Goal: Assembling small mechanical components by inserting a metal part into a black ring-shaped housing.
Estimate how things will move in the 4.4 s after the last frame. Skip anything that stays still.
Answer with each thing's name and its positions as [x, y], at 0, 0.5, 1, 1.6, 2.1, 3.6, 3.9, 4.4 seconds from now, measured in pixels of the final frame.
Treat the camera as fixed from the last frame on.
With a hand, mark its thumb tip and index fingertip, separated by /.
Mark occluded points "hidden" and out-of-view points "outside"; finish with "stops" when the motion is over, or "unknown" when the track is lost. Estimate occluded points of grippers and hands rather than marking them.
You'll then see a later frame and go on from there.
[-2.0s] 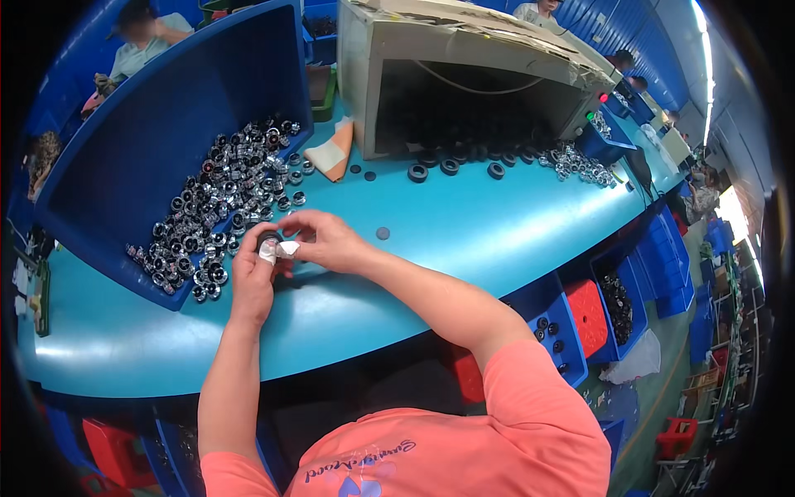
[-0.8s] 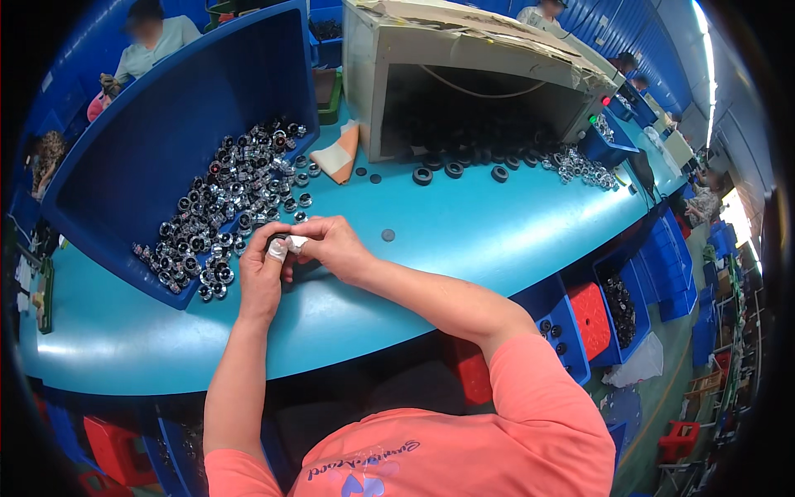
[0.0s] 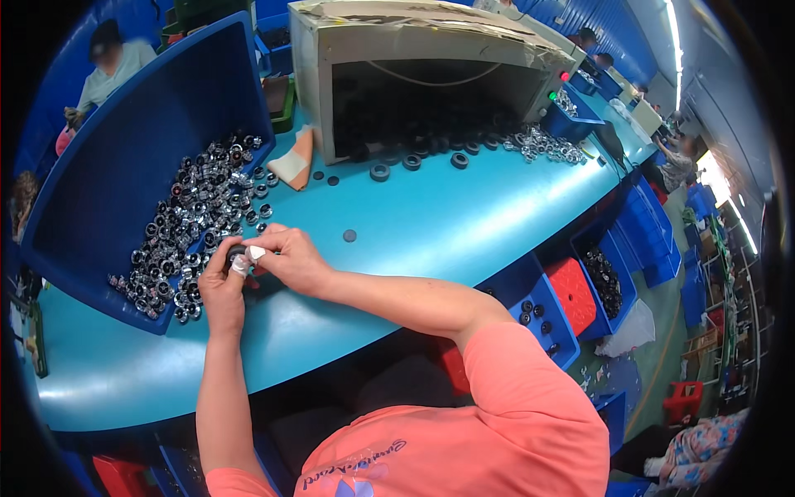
black ring with chrome hub: [237, 255] [241, 254] [252, 246] [254, 247] [257, 251] [251, 255] [249, 254] [191, 432]
left hand: [245, 254]/[243, 238] [244, 255]/[245, 240] [251, 250]/[252, 233] [264, 257]/[251, 229] [270, 261]/[258, 230] [267, 264]/[248, 242] [266, 261]/[249, 240] [209, 438]/[188, 417]
right hand: [250, 253]/[243, 252] [252, 251]/[245, 252] [261, 238]/[253, 239] [265, 243]/[255, 233] [265, 248]/[259, 238] [261, 254]/[248, 239] [265, 247]/[250, 236] [264, 239]/[254, 231]

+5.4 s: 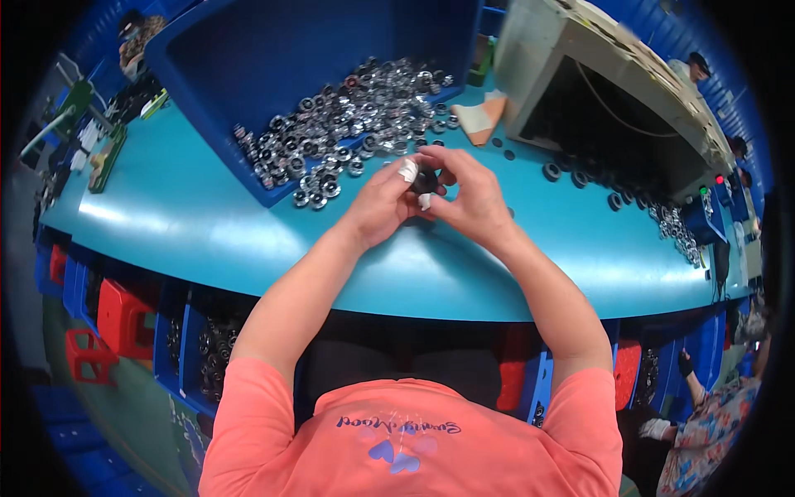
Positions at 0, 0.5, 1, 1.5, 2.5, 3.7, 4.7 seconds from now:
black rubber ring: [424, 179] [401, 168] [392, 168] [397, 171] [398, 172] [409, 173] [388, 169]
chrome metal hub: hidden [427, 160] [439, 159] [429, 163] [418, 173] [425, 178] [405, 168]
left hand: [413, 163]/[433, 158] [380, 150]/[410, 143] [373, 149]/[395, 161] [374, 158]/[400, 162] [381, 155]/[397, 159] [423, 185]/[417, 155] [386, 176]/[389, 171]
right hand: [435, 193]/[430, 149] [432, 175]/[427, 153] [437, 165]/[437, 154] [429, 171]/[429, 158] [417, 183]/[416, 161] [432, 183]/[418, 167] [402, 170]/[402, 175]

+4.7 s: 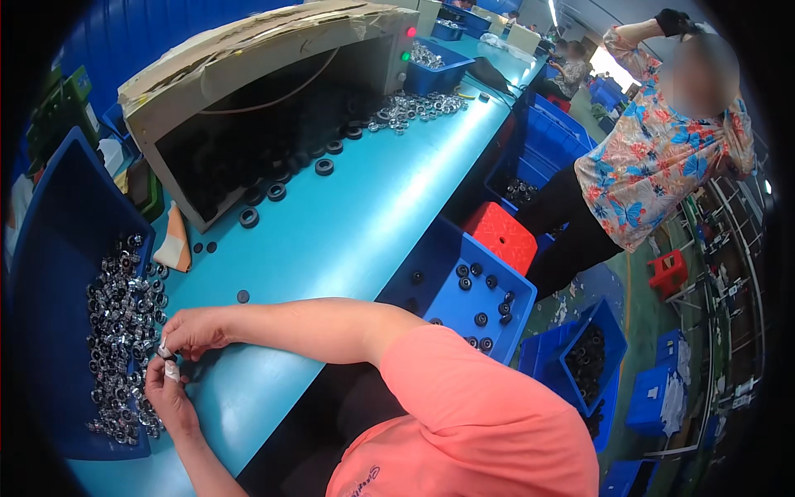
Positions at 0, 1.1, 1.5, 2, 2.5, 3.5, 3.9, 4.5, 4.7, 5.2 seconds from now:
left hand: [167, 363]/[166, 356] [151, 362]/[156, 354] [151, 353]/[155, 339] [154, 351]/[160, 335] [156, 358]/[154, 343] [167, 357]/[153, 337] [178, 357]/[155, 332] [186, 349]/[162, 327] stops
right hand: [164, 354]/[170, 354] [177, 369]/[171, 351] [177, 351]/[163, 335] [178, 353]/[167, 339] [170, 357]/[161, 342] [169, 355]/[172, 347] [173, 358]/[173, 345] [171, 338]/[168, 337] [169, 336]/[168, 338] [175, 342]/[168, 334]

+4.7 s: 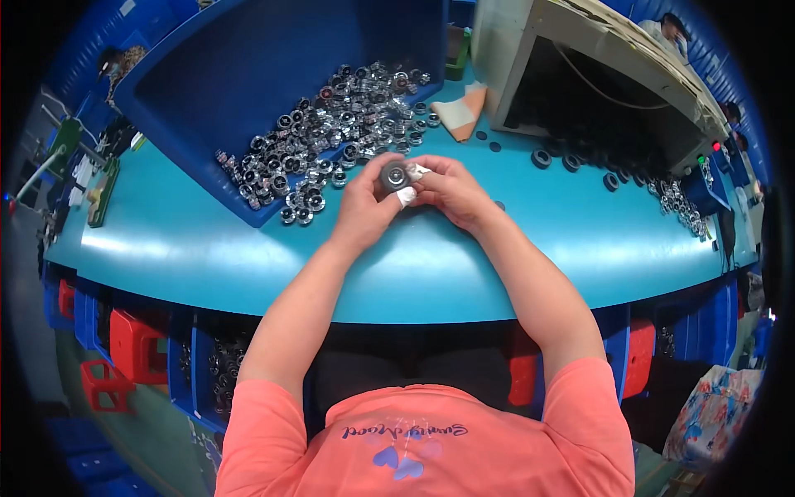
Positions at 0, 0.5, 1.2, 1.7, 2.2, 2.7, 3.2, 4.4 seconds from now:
black rubber ring: [395, 176] [401, 174] [379, 176] [393, 176] [397, 175] [401, 174] [399, 174] hidden
black rubber ring: [540, 159] [540, 159] [540, 159] [540, 159] [540, 159] [540, 159] [540, 159] [379, 203]
left hand: [413, 193]/[405, 158] [412, 194]/[406, 156] [387, 174]/[386, 164] [406, 198]/[407, 154] [407, 192]/[405, 155] [408, 192]/[405, 160] [413, 193]/[406, 160] [352, 215]/[369, 189]
right hand: [412, 168]/[400, 168] [409, 177]/[403, 165] [394, 190]/[391, 170] [410, 183]/[403, 171] [411, 178]/[401, 169] [412, 180]/[403, 170] [419, 175]/[405, 168] [391, 222]/[384, 169]

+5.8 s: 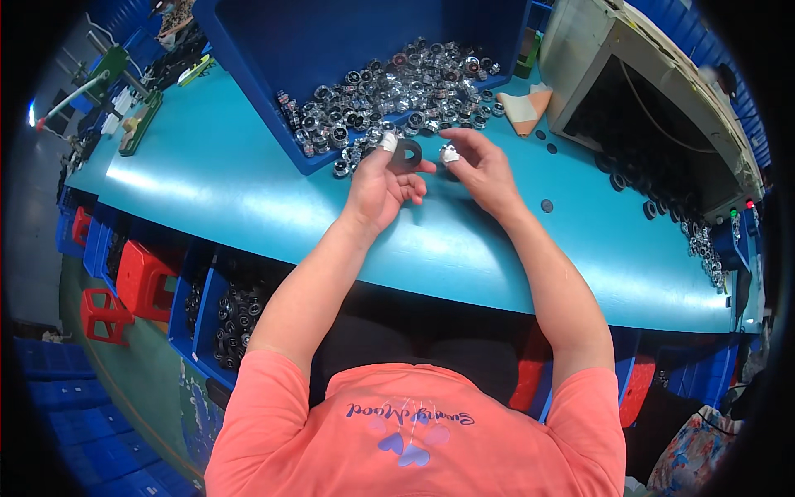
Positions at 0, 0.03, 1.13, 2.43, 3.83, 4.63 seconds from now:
black rubber ring: [406, 154] [405, 153] [409, 156] [413, 159] [432, 164] [416, 157]
left hand: [385, 135]/[417, 153] [383, 135]/[416, 152] [385, 145]/[418, 151] [391, 144]/[422, 146] [430, 165]/[438, 153] [387, 148]/[396, 140]
right hand: [445, 160]/[441, 145] [446, 159]/[442, 143] [449, 165]/[447, 142] [439, 174]/[438, 146] [440, 173]/[438, 153] [407, 168]/[410, 169]

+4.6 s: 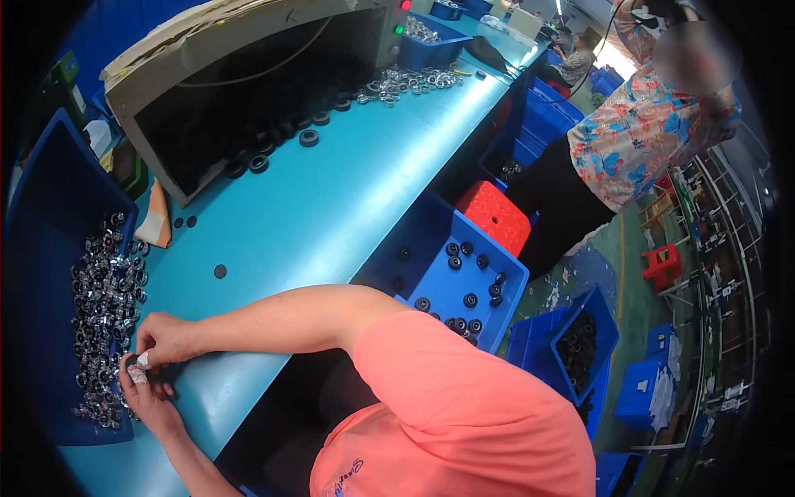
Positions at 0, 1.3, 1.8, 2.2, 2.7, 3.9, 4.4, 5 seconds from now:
black rubber ring: [133, 365] [137, 359] [134, 364] [144, 356] [148, 358] [149, 352] stops
left hand: [130, 368]/[130, 353] [134, 362]/[130, 346] [135, 365]/[129, 348] [158, 359]/[134, 337] [163, 355]/[134, 336] [166, 353]/[140, 337] stops
right hand: [146, 367]/[150, 362] [140, 354]/[148, 354] [142, 356]/[147, 357] [149, 362]/[148, 346] [151, 352]/[144, 342] [150, 344]/[149, 340] [155, 347]/[152, 340] [147, 336]/[151, 339]

